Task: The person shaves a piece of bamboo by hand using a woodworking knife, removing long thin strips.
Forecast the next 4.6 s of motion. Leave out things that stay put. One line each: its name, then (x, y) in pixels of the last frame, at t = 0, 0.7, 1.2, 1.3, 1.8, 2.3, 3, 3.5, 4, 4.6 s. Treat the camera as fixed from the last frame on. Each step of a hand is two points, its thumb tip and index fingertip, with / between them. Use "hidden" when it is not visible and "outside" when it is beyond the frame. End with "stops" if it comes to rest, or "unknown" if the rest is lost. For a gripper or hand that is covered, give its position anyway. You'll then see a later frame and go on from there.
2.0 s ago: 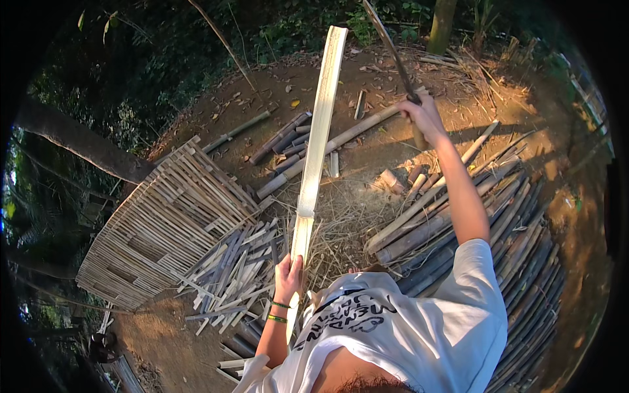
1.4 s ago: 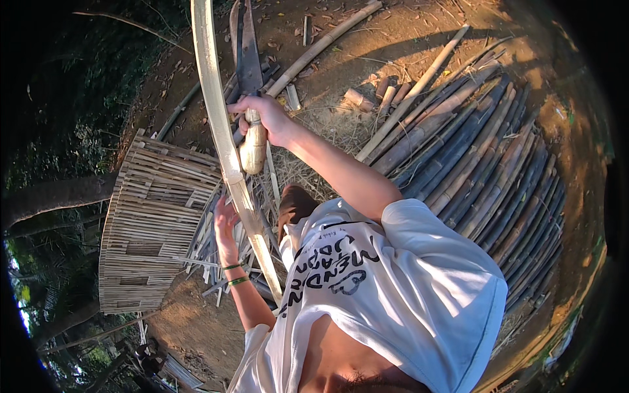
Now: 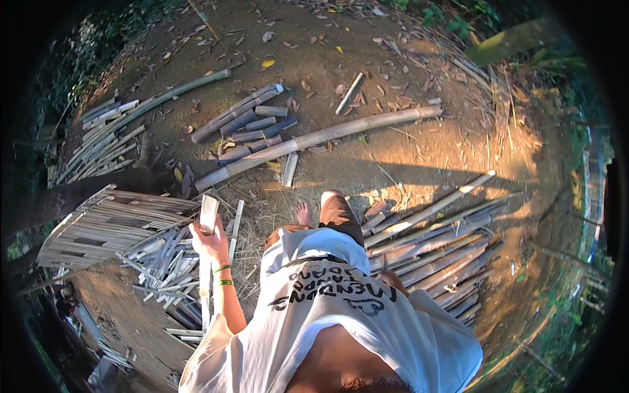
long split bamboo slat: (206, 260) (333, 270) (501, 267) (520, 246) (540, 205) (531, 217) (532, 234) (537, 223) (544, 217) (544, 233)
machete with wooden handle: hidden (305, 50) (297, 144) (352, 183) (518, 225) (468, 232) (469, 234) (443, 251) (448, 253) (457, 237)
left hand: (215, 215)/(203, 223) (297, 275)/(296, 279) (534, 246)/(515, 256) (551, 225)/(539, 235) (563, 181)/(550, 178) (557, 190)/(549, 191) (560, 193)/(552, 202) (562, 175)/(553, 187) (557, 172)/(550, 187) (561, 180)/(553, 191)
right hand: (379, 275)/(379, 279) (327, 53)/(332, 54) (314, 129)/(322, 123) (362, 159)/(364, 152) (503, 186)/(491, 191) (462, 190)/(446, 188) (454, 193)/(445, 195) (431, 212)/(423, 214) (440, 204)/(433, 205) (441, 205)/(435, 207)

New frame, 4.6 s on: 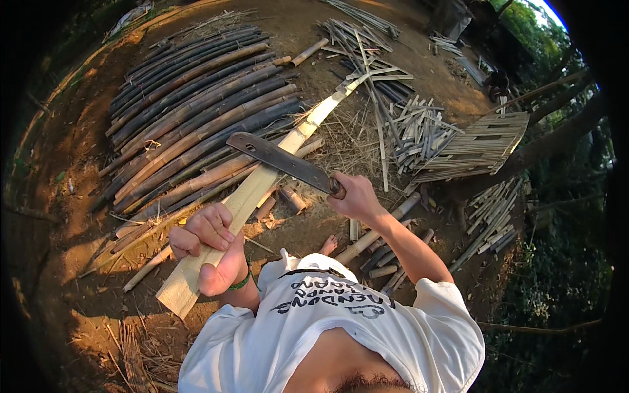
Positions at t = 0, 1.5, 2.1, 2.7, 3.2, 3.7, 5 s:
long split bamboo slat: (287, 147) (297, 143) (310, 136) (289, 171) (276, 176) (299, 158) (294, 138)
machete with wooden handle: (293, 166) (364, 138) (336, 137) (285, 161) (285, 171) (348, 134) (391, 138)
left hand: (207, 273)/(199, 249) (116, 302)/(122, 290) (157, 359)/(169, 307) (109, 293)/(164, 292) (113, 287)/(161, 293) (109, 265)/(155, 279) (60, 285)/(108, 299)
right hand: (332, 193)/(341, 190) (370, 154)/(374, 156) (334, 202)/(340, 202) (318, 223)/(326, 215) (324, 210)/(333, 201) (365, 167)/(371, 164) (389, 146)/(389, 151)

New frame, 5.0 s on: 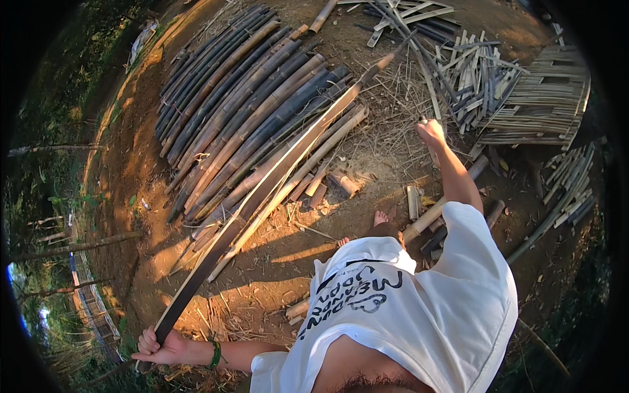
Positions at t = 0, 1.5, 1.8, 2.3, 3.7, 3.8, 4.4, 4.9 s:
long split bamboo slat: (273, 177) (215, 318) (230, 286) (243, 225) (223, 227) (218, 248) (209, 264) (205, 263)
machete with wooden handle: (420, 113) (265, 230) (243, 245) (372, 129) (345, 179) (268, 210) (261, 200) (288, 163)
left hand: (131, 354)/(152, 354) (168, 388)/(172, 377) (158, 371)/(168, 369) (132, 356)/(146, 356) outside/(150, 382) outside/(155, 381) (154, 376)/(160, 353) (149, 374)/(157, 351)
right hand: (418, 125)/(422, 130) (293, 277)/(300, 275) (294, 267)/(304, 263) (369, 169)/(375, 165) (339, 244)/(349, 241) (304, 265)/(314, 257) (294, 241)/(301, 233) (314, 213)/(325, 207)

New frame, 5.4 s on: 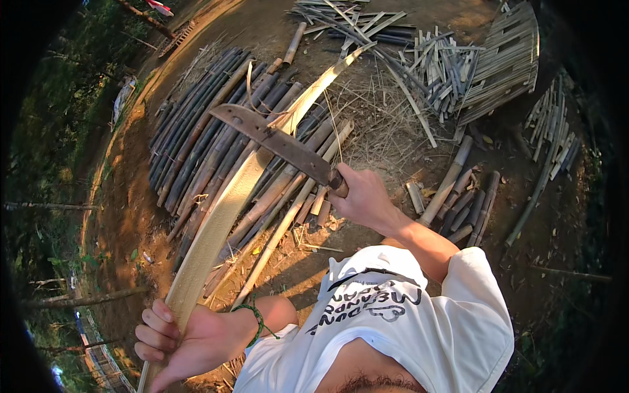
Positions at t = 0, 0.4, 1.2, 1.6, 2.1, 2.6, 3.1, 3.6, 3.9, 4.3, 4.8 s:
long split bamboo slat: (251, 171) (246, 156) (277, 141) (279, 140) (278, 150) (246, 152) (228, 167) (278, 148) (277, 144) (243, 154) (220, 199)
machete with wooden handle: (285, 146) (297, 106) (337, 77) (334, 87) (381, 89) (332, 145) (294, 140) (346, 87) (420, 91) (408, 134) (280, 169)
left hand: outside/(164, 352) (140, 390)/(149, 341) outside/(162, 364) outside outside/(142, 392) outside/(113, 374) (103, 386)/(115, 363) (114, 392)/(130, 380) (106, 388)/(120, 371) (99, 383)/(109, 361) (116, 371)/(129, 348)
right hand: (334, 194)/(341, 182) (333, 144)/(339, 136) (362, 92)/(365, 91) (364, 103)/(366, 100) (387, 103)/(389, 107) (369, 162)/(375, 151) (339, 151)/(346, 139) (375, 110)/(378, 107) (418, 108)/(422, 113) (404, 156)/(409, 160) (324, 203)/(334, 194)

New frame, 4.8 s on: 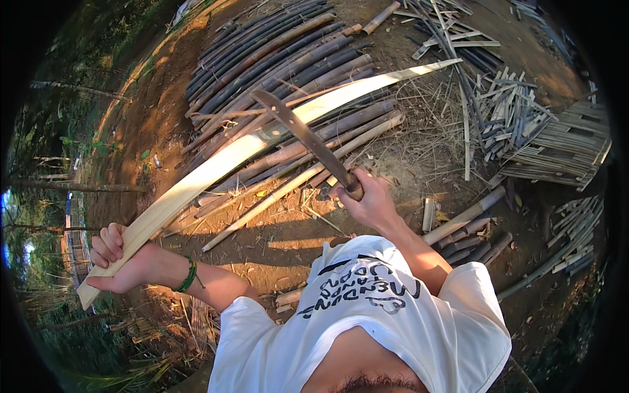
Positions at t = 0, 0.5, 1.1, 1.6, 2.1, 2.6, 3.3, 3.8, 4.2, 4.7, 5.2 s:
long split bamboo slat: (242, 149) (248, 185) (254, 193) (274, 182) (320, 144) (336, 138) (324, 145) (295, 149) (280, 155) (321, 131) (349, 129)
machete with wooden handle: (313, 142) (256, 204) (332, 158) (366, 131) (397, 116) (420, 110) (418, 93) (401, 85) (379, 96) (325, 139) (404, 115)
left hand: (87, 285)/(106, 267) (123, 303)/(146, 279) (131, 312)/(152, 289) (131, 315)/(153, 293) (117, 307)/(141, 293) (108, 329)/(130, 316) (108, 322)/(130, 305) (134, 338)/(113, 277) (204, 242)/(200, 165) (204, 163)/(223, 188) (218, 164)/(238, 192)
right hand: (340, 194)/(353, 189) (313, 225)/(325, 215) (354, 204)/(364, 200) (376, 177)/(385, 173) (412, 150)/(417, 148) (438, 143)/(443, 141) (399, 109)/(403, 117) (373, 107)/(377, 108) (354, 130)/(361, 131) (343, 189)/(362, 187) (405, 155)/(416, 165)

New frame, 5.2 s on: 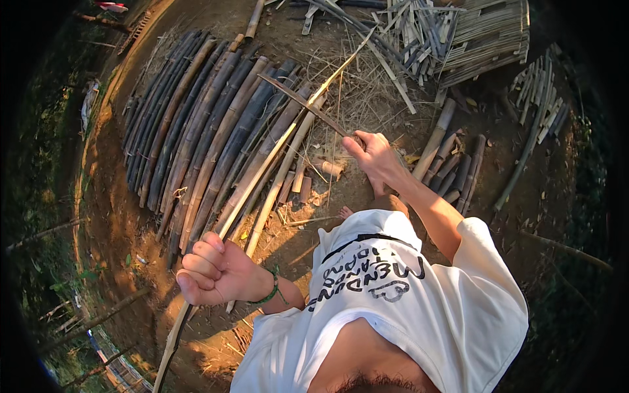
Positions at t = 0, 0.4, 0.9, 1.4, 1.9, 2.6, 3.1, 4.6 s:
long split bamboo slat: (263, 169) (287, 141) (291, 112) (282, 94) (277, 94) (256, 105) (275, 100) (289, 110)
machete with wooden handle: (313, 109) (359, 80) (341, 82) (334, 71) (366, 53) (312, 83) (302, 83) (361, 50)
left hand: (177, 280)/(210, 286) (187, 282)/(215, 288) (162, 281)/(198, 288) (127, 275)/(165, 292) (100, 265)/(136, 289) (77, 258)/(114, 274) (100, 273)/(146, 285) (119, 273)/(149, 288)
right hand: (335, 148)/(352, 147) (365, 113)/(379, 125) (363, 109)/(376, 123) (361, 85)/(373, 96) (377, 59)/(389, 80) (349, 102)/(359, 110) (343, 90)/(358, 100) (367, 58)/(385, 68)

